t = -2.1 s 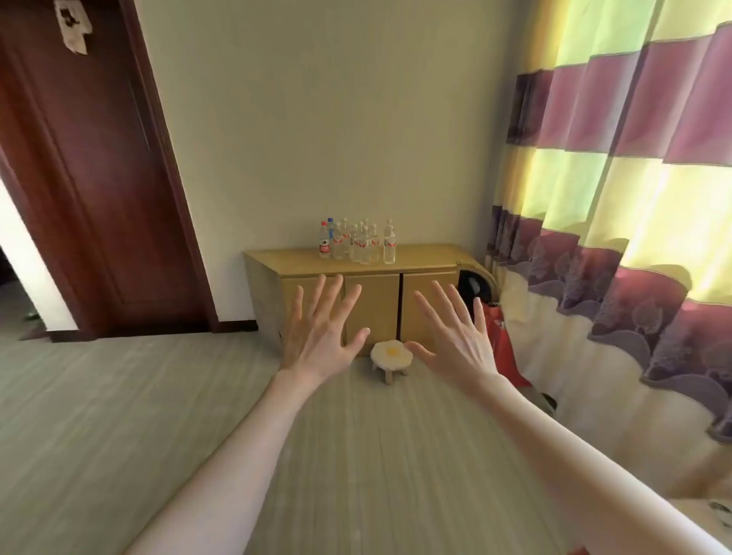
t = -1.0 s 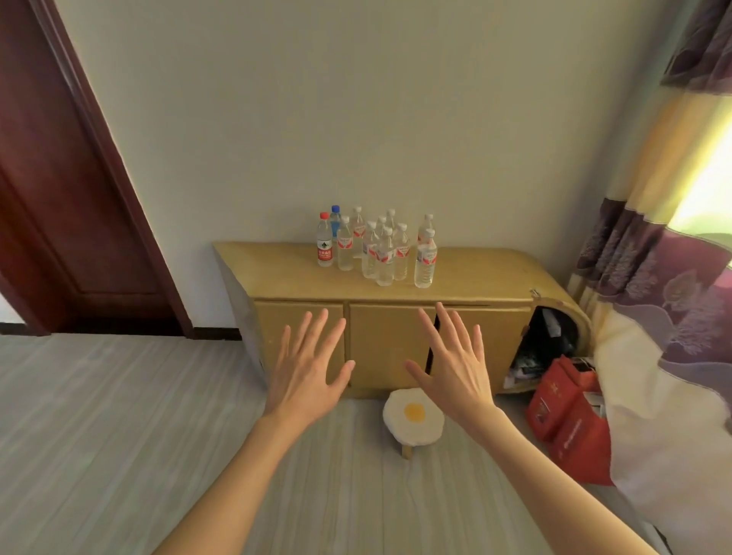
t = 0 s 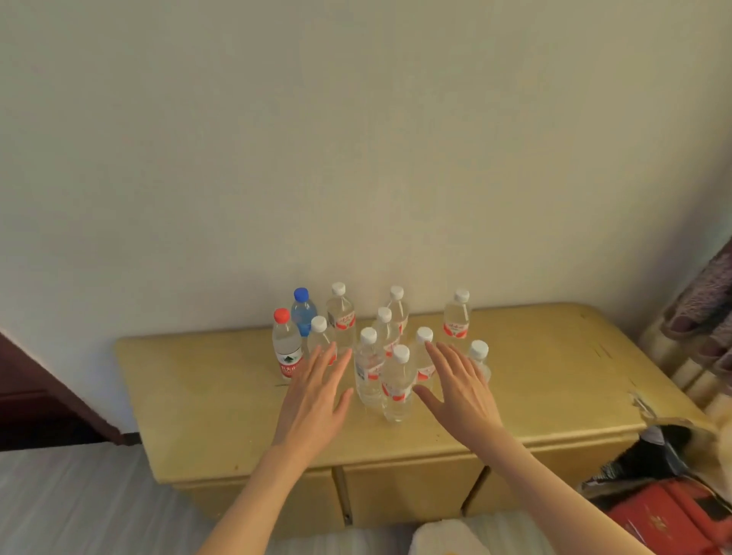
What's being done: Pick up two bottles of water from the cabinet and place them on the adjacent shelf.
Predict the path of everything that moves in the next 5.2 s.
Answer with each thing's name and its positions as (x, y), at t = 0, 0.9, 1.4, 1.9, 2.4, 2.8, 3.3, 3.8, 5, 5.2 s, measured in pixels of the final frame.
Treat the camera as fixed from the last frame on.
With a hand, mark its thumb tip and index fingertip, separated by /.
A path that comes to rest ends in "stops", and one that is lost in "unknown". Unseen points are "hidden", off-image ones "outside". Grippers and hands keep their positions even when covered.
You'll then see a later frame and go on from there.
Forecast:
white-capped water bottle with red label: (369, 371) (372, 367) (397, 430) outside hidden hidden hidden hidden hidden hidden
white-capped water bottle with red label: (397, 386) (396, 386) (446, 498) outside hidden hidden hidden hidden hidden hidden
left hand: (351, 389)/(348, 347) (373, 349)/(376, 330) (409, 409)/(425, 397) outside unknown
right hand: (413, 384)/(427, 340) (393, 360)/(404, 342) (450, 473)/(468, 454) unknown

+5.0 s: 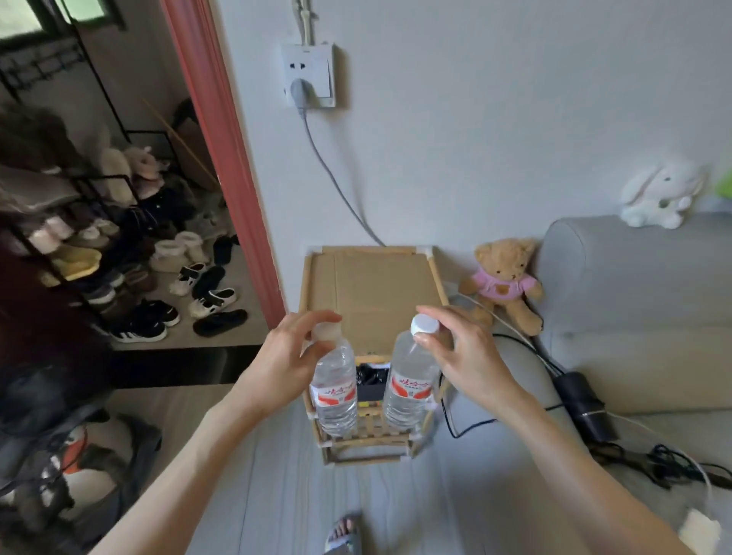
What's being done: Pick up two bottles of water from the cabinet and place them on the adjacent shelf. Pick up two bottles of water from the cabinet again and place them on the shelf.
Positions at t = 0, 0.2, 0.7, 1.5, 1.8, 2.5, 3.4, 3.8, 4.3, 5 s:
white-capped water bottle with red label: (333, 383) (333, 274) (347, 203) (346, 193) (346, 194) (345, 209) (344, 210) (344, 209) (343, 210) (346, 219)
white-capped water bottle with red label: (412, 375) (389, 272) (375, 198) (370, 182) (371, 187) (372, 201) (369, 208) (370, 209) (369, 208) (372, 216)
left hand: (332, 341)/(346, 316) (330, 263)/(342, 244) (341, 204)/(348, 193) (344, 196)/(344, 185) (345, 198)/(343, 184) (350, 242)/(330, 221) (349, 242)/(334, 234) (352, 240)/(335, 233) (353, 252)/(334, 228) (307, 350)/(280, 323)
right hand: (415, 334)/(414, 309) (400, 270)/(402, 251) (376, 204)/(377, 198) (370, 192)/(377, 186) (372, 197)/(371, 182) (372, 237)/(382, 223) (371, 247)/(379, 238) (370, 246)/(380, 241) (367, 248)/(384, 238) (339, 315)/(329, 283)

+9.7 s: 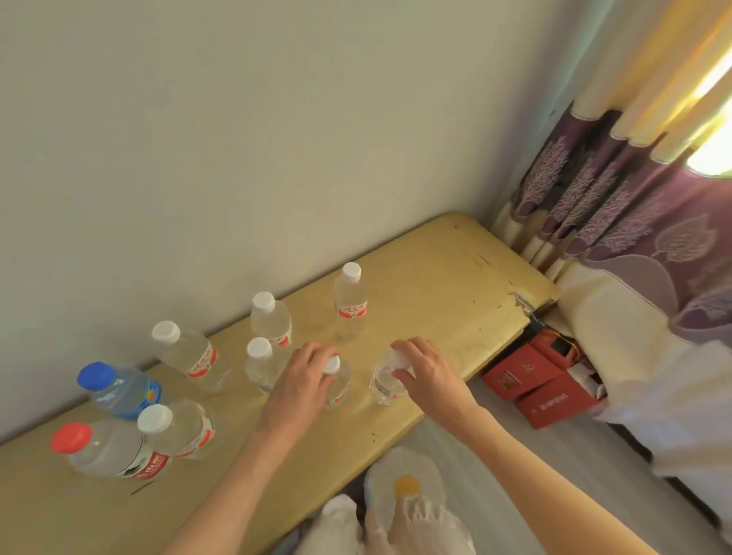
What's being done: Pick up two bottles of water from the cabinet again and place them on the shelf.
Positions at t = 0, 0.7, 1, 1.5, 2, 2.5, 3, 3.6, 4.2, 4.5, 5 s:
white-capped water bottle with red label: (335, 381) (440, 540) outside hidden hidden hidden hidden hidden hidden hidden hidden
white-capped water bottle with red label: (390, 379) outside outside hidden hidden hidden hidden hidden hidden hidden hidden
left hand: (333, 377)/(337, 352) outside outside unknown
right hand: (399, 366)/(394, 341) outside unknown

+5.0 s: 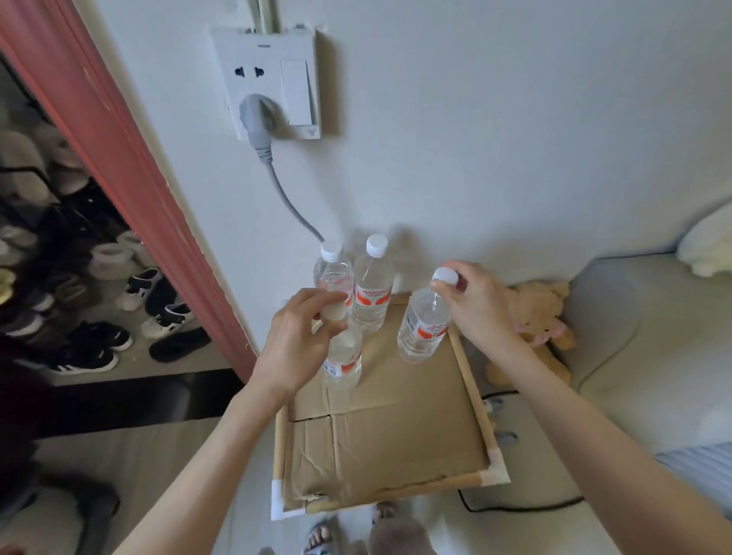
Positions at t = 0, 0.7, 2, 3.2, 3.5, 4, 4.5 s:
white-capped water bottle with red label: (341, 349) (379, 322) (371, 332) (347, 330) (332, 331) (341, 318) (354, 306)
white-capped water bottle with red label: (426, 319) (433, 286) (433, 291) (412, 285) (410, 284) (411, 282) (417, 281)
left hand: (341, 323)/(349, 297) (359, 294)/(370, 272) (356, 300)/(364, 272) (350, 362)/(334, 340) (333, 365)/(329, 348) (347, 350)/(330, 327) (280, 287)/(306, 288)
right hand: (434, 282)/(439, 269) (435, 256)/(425, 238) (435, 261)/(431, 247) (400, 320)/(415, 299) (399, 311)/(414, 300) (400, 313)/(409, 299) (415, 300)/(413, 294)

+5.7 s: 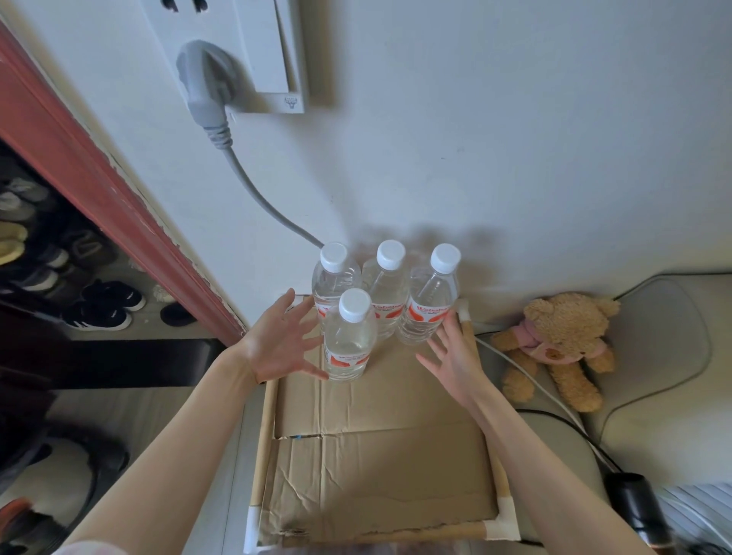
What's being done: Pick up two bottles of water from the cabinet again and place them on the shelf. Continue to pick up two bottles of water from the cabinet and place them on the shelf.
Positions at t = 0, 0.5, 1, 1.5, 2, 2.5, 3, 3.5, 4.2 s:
left hand: (298, 293)/(332, 296) (306, 291)/(335, 294) (322, 377)/(330, 343) (327, 377)/(336, 342) (334, 383)/(337, 342) (330, 397)/(323, 344) outside unknown
right hand: (443, 308)/(444, 299) (448, 306)/(447, 296) (369, 368)/(370, 349) (358, 374)/(359, 346) (360, 367)/(357, 343) (367, 394)/(380, 361) (318, 553)/(295, 478) unknown

